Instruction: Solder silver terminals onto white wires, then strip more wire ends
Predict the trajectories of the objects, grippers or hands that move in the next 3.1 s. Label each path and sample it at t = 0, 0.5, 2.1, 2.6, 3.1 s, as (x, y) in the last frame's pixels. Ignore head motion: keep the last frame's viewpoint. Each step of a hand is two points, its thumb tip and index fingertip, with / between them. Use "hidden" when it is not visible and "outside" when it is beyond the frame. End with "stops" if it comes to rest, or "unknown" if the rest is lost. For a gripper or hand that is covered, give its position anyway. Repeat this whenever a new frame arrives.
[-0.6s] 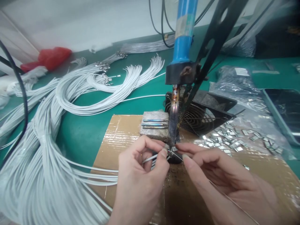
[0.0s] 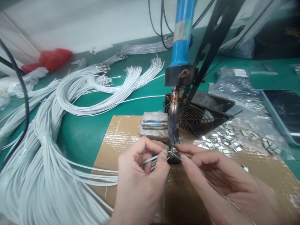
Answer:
thin solder wire: (217, 191) (217, 191) hidden outside hidden
white cable: (149, 160) (150, 160) outside outside outside
silver terminal: (173, 151) (172, 151) outside outside outside
left hand: (164, 152)/(165, 157) (167, 152)/(166, 155) (140, 186)/(144, 182) (129, 181)/(132, 182) (183, 222)/outside

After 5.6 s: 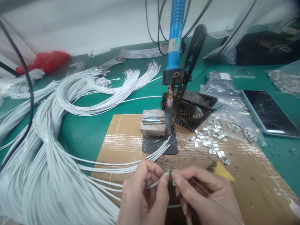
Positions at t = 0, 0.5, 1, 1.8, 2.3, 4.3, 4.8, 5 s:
white cable: (153, 185) (146, 178) (149, 174) (149, 174) (151, 175) (149, 147) (149, 144) (149, 144)
silver terminal: hidden hidden (169, 171) (179, 172) (172, 170) (168, 140) stops
left hand: (168, 170)/(163, 183) (167, 165)/(161, 175) (169, 166)/(163, 173) (168, 167)/(163, 172) (170, 169)/(166, 175) (164, 142)/(163, 145) (165, 138)/(162, 143) (166, 136)/(163, 141)

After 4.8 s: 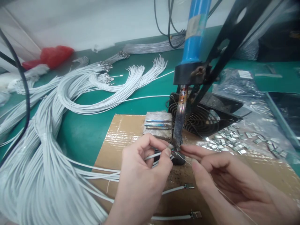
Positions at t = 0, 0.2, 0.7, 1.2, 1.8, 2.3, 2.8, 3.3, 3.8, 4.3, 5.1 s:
thin solder wire: hidden hidden (222, 193) (223, 192) (222, 191) (222, 193) (222, 193) (221, 194) (221, 194) (221, 194) (237, 223)
white cable: (152, 156) (152, 156) (152, 157) (152, 157) (152, 157) (153, 158) (153, 159) (152, 159) (153, 160) (153, 160) (157, 200)
silver terminal: (176, 150) (176, 150) (177, 150) (178, 150) (178, 150) (178, 151) (178, 151) (177, 152) (177, 152) (178, 152) (184, 187)
left hand: (172, 150)/(168, 155) (173, 148)/(169, 153) (174, 150)/(169, 155) (175, 151)/(171, 155) (172, 150)/(170, 155) (172, 152)/(169, 157) (172, 153)/(171, 157) (173, 153)/(172, 158) (171, 154)/(171, 159) (170, 154)/(172, 160) (180, 191)/(174, 201)

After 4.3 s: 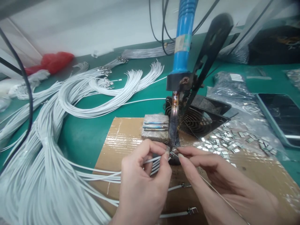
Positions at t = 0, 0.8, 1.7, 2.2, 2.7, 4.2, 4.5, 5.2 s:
thin solder wire: (212, 188) (227, 215) hidden hidden hidden hidden hidden hidden
white cable: (171, 214) hidden (165, 217) hidden hidden hidden hidden hidden
white cable: (151, 160) (155, 197) (165, 210) hidden hidden hidden hidden hidden
white cable: hidden hidden hidden hidden hidden (160, 219) outside outside
silver terminal: (173, 152) (180, 185) (193, 213) hidden hidden hidden hidden hidden
left hand: (167, 154)/(168, 159) (176, 189)/(171, 198) (157, 204)/(159, 216) (135, 203)/(137, 191) (130, 174)/(132, 178) outside outside outside
right hand: (183, 158)/(185, 168) (183, 173)/(183, 185) unknown

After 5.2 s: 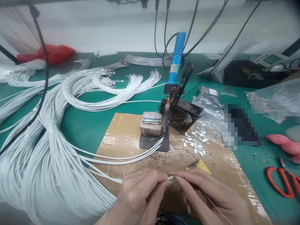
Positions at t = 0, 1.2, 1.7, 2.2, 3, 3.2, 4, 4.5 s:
thin solder wire: (213, 204) hidden (206, 202) (200, 197) (200, 192) (200, 191) (201, 177) (201, 176)
white cable: (168, 179) (150, 190) (149, 189) (146, 191) (146, 183) (145, 174) (147, 171) (149, 170)
silver terminal: (172, 176) (182, 175) (172, 187) (170, 190) (165, 170) (170, 171) (171, 161) (169, 163)
left hand: (164, 181)/(172, 187) (164, 183)/(163, 200) (166, 183)/(163, 196) (169, 185)/(159, 196) (166, 167)/(161, 173) (164, 163)/(159, 170) (167, 163)/(160, 166) (168, 163)/(162, 167)
right hand: (179, 182)/(172, 180) (187, 180)/(180, 179) (169, 181)/(164, 178) (165, 188)/(163, 193) (168, 175)/(163, 174) (173, 170)/(169, 172) (173, 159)/(171, 162) (171, 158)/(171, 162)

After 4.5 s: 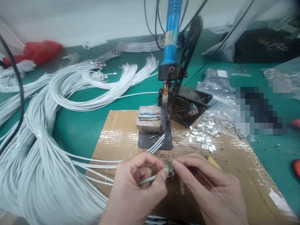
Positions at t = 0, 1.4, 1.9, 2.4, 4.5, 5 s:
thin solder wire: (215, 189) hidden (189, 168) (187, 163) (186, 157) (190, 151)
white cable: (147, 181) (147, 163) (146, 156) (147, 151) (145, 146) (148, 151)
silver terminal: (171, 169) (168, 153) (165, 144) (164, 141) (163, 135) (167, 141)
left hand: (170, 170)/(164, 175) (166, 155)/(161, 161) (162, 145)/(160, 152) (162, 143)/(161, 149) (161, 137)/(160, 143) (163, 145)/(160, 147)

